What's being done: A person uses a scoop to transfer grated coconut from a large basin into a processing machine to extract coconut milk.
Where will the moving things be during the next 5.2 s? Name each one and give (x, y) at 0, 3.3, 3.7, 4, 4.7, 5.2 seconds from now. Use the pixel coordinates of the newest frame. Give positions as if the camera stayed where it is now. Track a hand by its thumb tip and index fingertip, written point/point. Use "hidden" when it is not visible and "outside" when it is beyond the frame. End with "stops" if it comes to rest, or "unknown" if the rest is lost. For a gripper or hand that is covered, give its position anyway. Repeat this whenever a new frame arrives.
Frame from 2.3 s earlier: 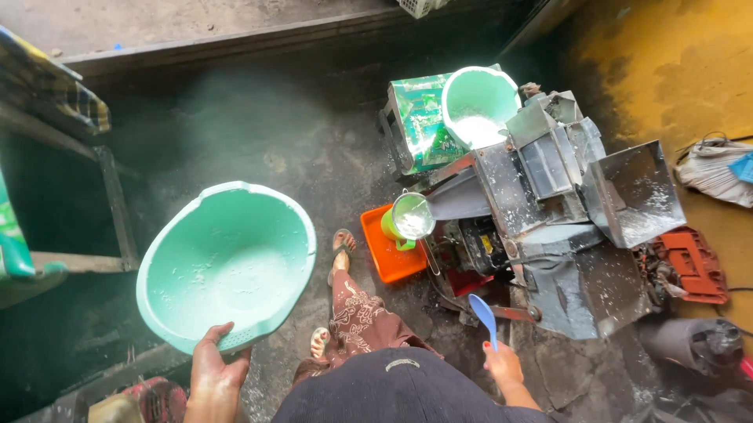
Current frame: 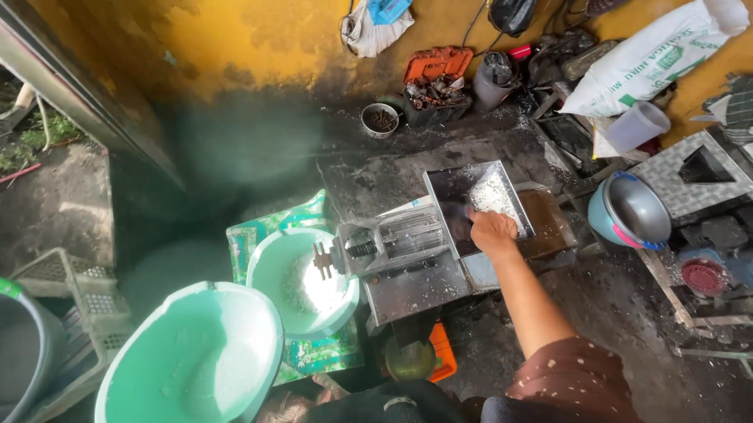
empty mint-green plastic basin: hidden hidden (205, 364) (202, 373) (149, 406) outside
blue plastic scoop: (468, 213) (464, 208) (491, 226) (492, 227) (475, 419) outside
right hand: (482, 220)/(473, 213) (465, 206)/(473, 210) (515, 260)/(507, 229) (505, 266)/(508, 245) outside outside

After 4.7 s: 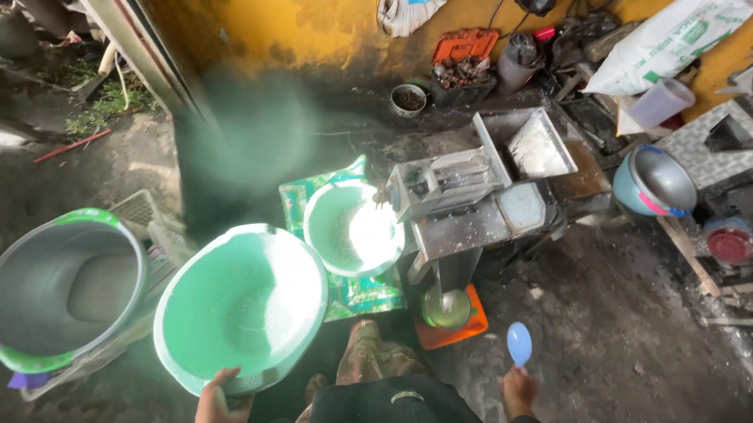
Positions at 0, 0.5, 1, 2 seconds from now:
empty mint-green plastic basin: (241, 310) (226, 342) (236, 389) (334, 408)
blue plastic scoop: (519, 348) (450, 369) (497, 408) outside
left hand: (236, 367)/(230, 370) outside/(222, 402) outside outside
right hand: (514, 366)/(507, 369) (460, 397)/(452, 406) outside outside

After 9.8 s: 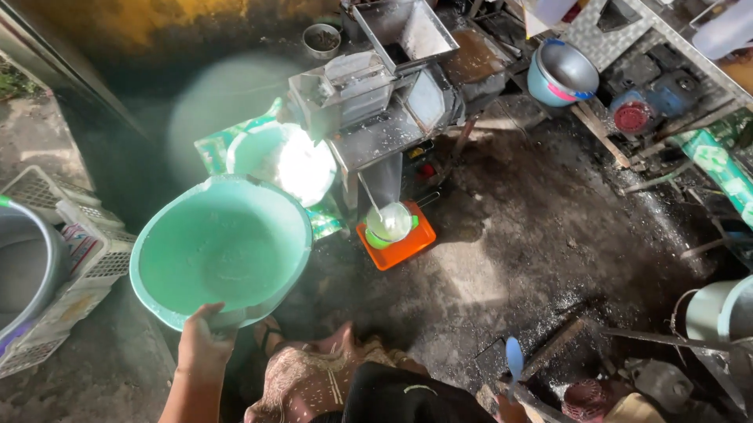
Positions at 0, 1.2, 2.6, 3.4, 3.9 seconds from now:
empty mint-green plastic basin: (221, 254) (219, 280) (188, 306) (127, 261) (43, 248)
blue plastic scoop: (514, 362) (443, 336) (428, 332) (384, 298) (355, 280)
left hand: (237, 328)/(224, 304) (216, 330)/(210, 329) (217, 372)/(195, 357) (131, 316)/(125, 306) (48, 300)/(43, 296)
right hand: (495, 394)/(496, 410) (450, 365)/(448, 365) (440, 361)/(439, 363) (394, 325)/(397, 322) (367, 307)/(368, 312)

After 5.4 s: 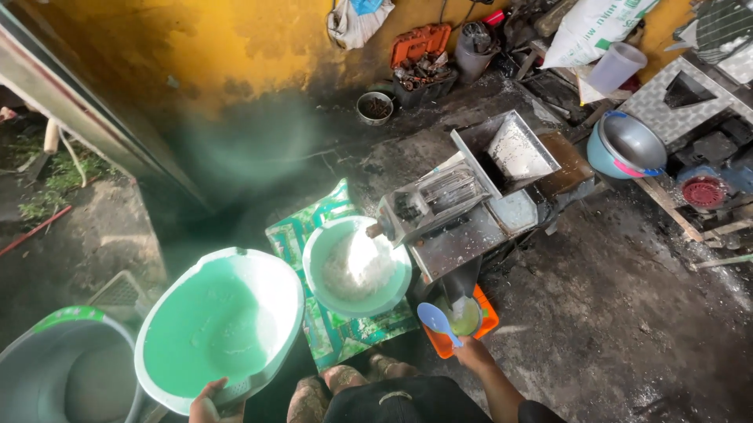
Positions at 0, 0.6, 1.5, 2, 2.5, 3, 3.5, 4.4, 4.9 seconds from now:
empty mint-green plastic basin: (220, 331) (254, 293) (242, 289) (208, 303) (232, 296) (239, 297) (247, 296) (243, 303) (225, 316)
blue plastic scoop: (438, 322) (435, 303) (433, 336) (446, 357) (469, 397) (466, 374) (468, 371) (447, 328) (429, 312)
left hand: (225, 380)/(208, 389) (258, 333)/(240, 348) (253, 361)/(238, 340) (191, 348)/(187, 343) (219, 342)/(217, 342) (227, 342)/(224, 342) (237, 342)/(234, 341) (236, 347)/(232, 353) (226, 360)/(221, 363)
right hand: (453, 345)/(452, 348) (451, 324)/(451, 330) (448, 365)/(446, 360) (452, 389)/(454, 381) outside (469, 411)/(469, 406) (472, 405)/(474, 403) (460, 357)/(458, 359) (445, 335)/(446, 341)

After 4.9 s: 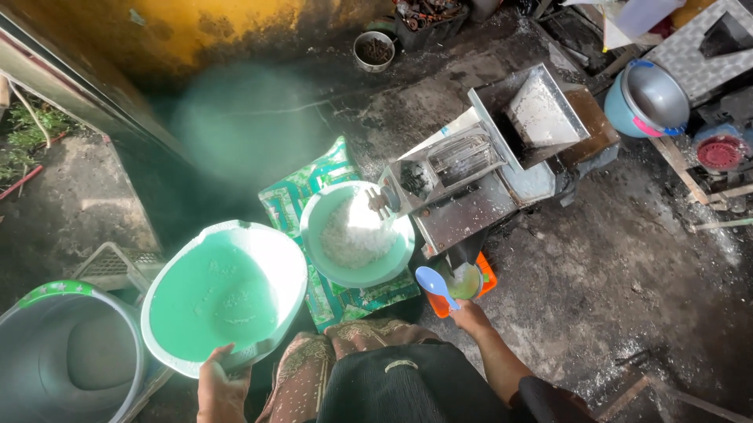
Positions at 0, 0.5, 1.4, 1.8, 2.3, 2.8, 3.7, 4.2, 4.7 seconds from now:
empty mint-green plastic basin: (224, 298) (223, 300) (233, 286) (230, 292) (229, 295) (228, 298) stops
right hand: (451, 309)/(451, 313) (446, 304)/(446, 308) (449, 315)/(449, 318) (445, 316)/(448, 315) (437, 306)/(441, 316) stops

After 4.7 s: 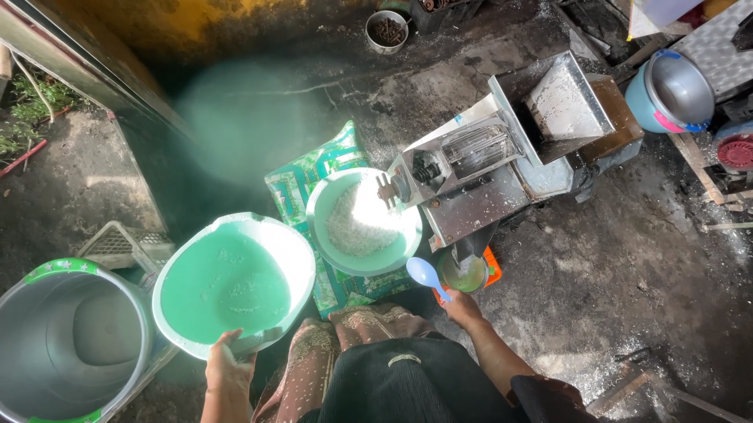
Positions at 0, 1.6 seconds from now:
empty mint-green plastic basin: (233, 287) (286, 238)
blue plastic scoop: (426, 275) (421, 232)
left hand: (239, 330)/(228, 332) (284, 270)/(246, 260)
right hand: (444, 299)/(442, 303) (421, 246)/(424, 233)

